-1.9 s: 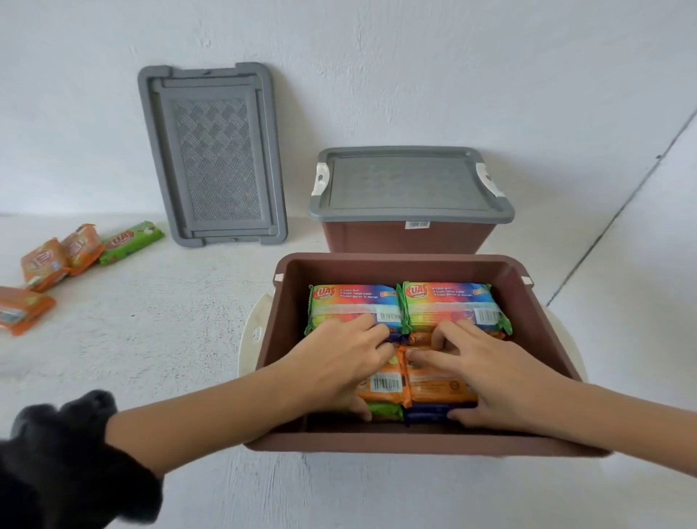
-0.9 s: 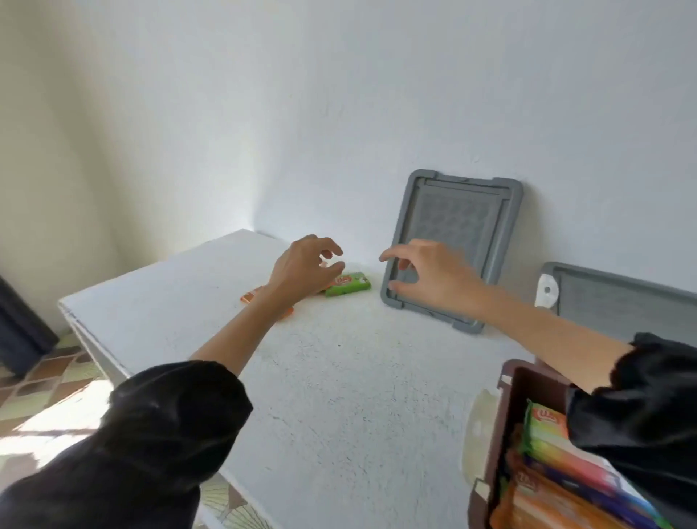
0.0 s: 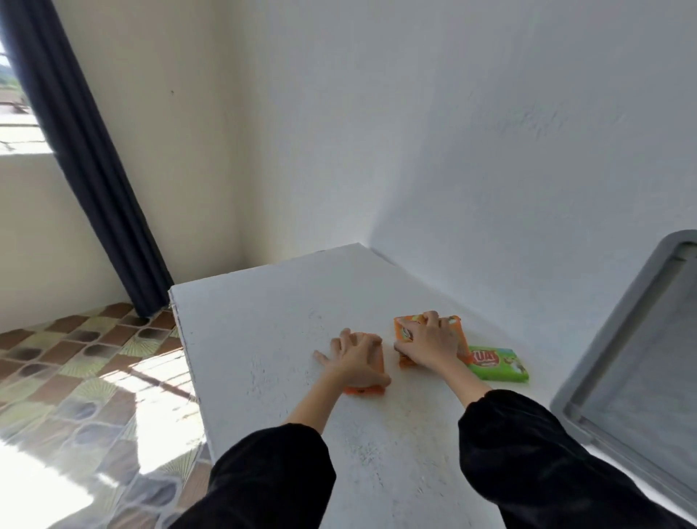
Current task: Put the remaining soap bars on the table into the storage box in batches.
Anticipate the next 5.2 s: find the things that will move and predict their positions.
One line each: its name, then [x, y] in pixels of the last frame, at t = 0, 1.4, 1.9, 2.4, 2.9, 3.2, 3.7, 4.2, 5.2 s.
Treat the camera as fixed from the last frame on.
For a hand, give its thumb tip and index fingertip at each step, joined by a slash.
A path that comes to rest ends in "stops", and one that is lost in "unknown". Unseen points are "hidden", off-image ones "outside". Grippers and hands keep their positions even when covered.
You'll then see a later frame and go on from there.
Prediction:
orange soap bar: [365, 365] [696, 419] hidden hidden hidden hidden hidden hidden hidden
orange soap bar: [414, 338] outside hidden hidden hidden hidden hidden hidden hidden
orange soap bar: [455, 336] [455, 336] [455, 336] [455, 336] [455, 336] [455, 336] [455, 336] [454, 341] [500, 284]
green soap bar: [495, 364] [495, 364] [495, 364] [495, 364] [495, 364] [495, 364] [493, 364] [490, 364] [586, 342]
left hand: [385, 380]/[379, 338] outside unknown
right hand: [395, 343]/[399, 316] outside unknown

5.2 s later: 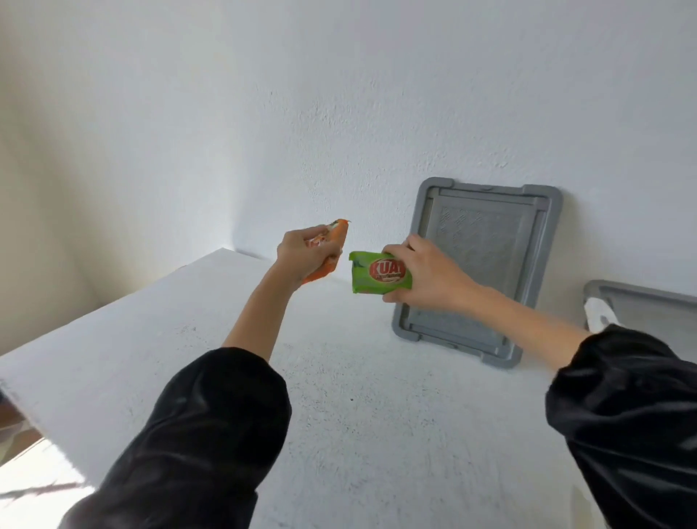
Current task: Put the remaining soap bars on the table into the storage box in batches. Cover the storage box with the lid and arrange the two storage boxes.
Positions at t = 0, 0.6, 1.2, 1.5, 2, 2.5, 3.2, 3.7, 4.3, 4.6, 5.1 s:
orange soap bar: [325, 250] outside outside outside outside outside outside outside outside outside hidden
green soap bar: [381, 273] outside outside outside outside outside outside outside outside outside hidden
gray plastic lid: [476, 269] [476, 269] [476, 269] [476, 269] [476, 269] [476, 269] [476, 269] [471, 272] [507, 216] outside outside
left hand: [341, 245]/[330, 230] outside outside outside outside outside [637, 339]/[636, 291] [458, 277]/[424, 224] [494, 247]/[442, 167] [675, 225]/[559, 78] outside
right hand: [377, 297]/[380, 248] outside outside outside outside outside [676, 425]/[662, 330] [482, 288]/[506, 234] [530, 254]/[560, 177] outside outside

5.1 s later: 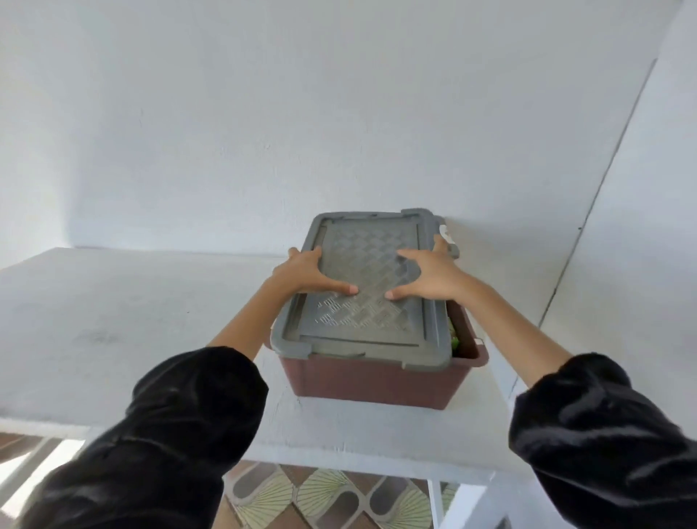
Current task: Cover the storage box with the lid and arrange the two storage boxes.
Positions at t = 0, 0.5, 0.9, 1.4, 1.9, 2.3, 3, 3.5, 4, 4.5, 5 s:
gray plastic lid: [365, 284] [367, 317] [372, 326] [376, 321] [366, 309] [376, 312] [381, 312] [380, 311] [379, 312] [379, 311] [317, 313]
brown storage box: [376, 365] [376, 365] [376, 365] [376, 365] [376, 365] [376, 365] [376, 365] [376, 365] [376, 365] [384, 377] [336, 384]
left hand: [357, 290]/[320, 250] [377, 312]/[345, 281] [382, 321]/[375, 281] [386, 307]/[369, 275] [353, 320]/[356, 285] [348, 315]/[362, 288] [314, 289]/[291, 260] [349, 304]/[312, 268] [295, 275]/[294, 253] [301, 292]/[301, 268] [236, 294]/[248, 276]
right hand: [383, 297]/[398, 248] [380, 312]/[393, 284] [390, 328]/[401, 297] [414, 283]/[418, 257] [411, 296]/[420, 279] [417, 317]/[436, 298] [434, 311]/[459, 283] [396, 311]/[417, 288] [448, 285]/[453, 269] [444, 304]/[447, 277] [368, 313]/[380, 280]

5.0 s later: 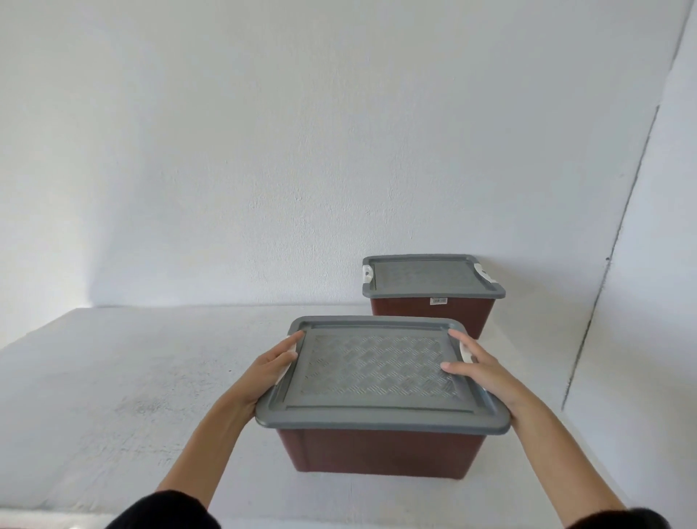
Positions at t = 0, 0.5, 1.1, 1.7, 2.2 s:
gray plastic lid: [381, 366] [278, 367] [269, 363] [282, 317] [293, 285]
brown storage box: [381, 440] [248, 438] [228, 433] [259, 366] [277, 319]
left hand: [296, 352]/[305, 331] [194, 350]/[211, 334] [246, 377]/[261, 376] [263, 320]/[272, 318] [277, 287]/[283, 287]
right hand: [440, 363]/[442, 328] [327, 363]/[338, 329] [278, 356]/[292, 354] [299, 325]/[303, 324] [307, 292]/[310, 296]

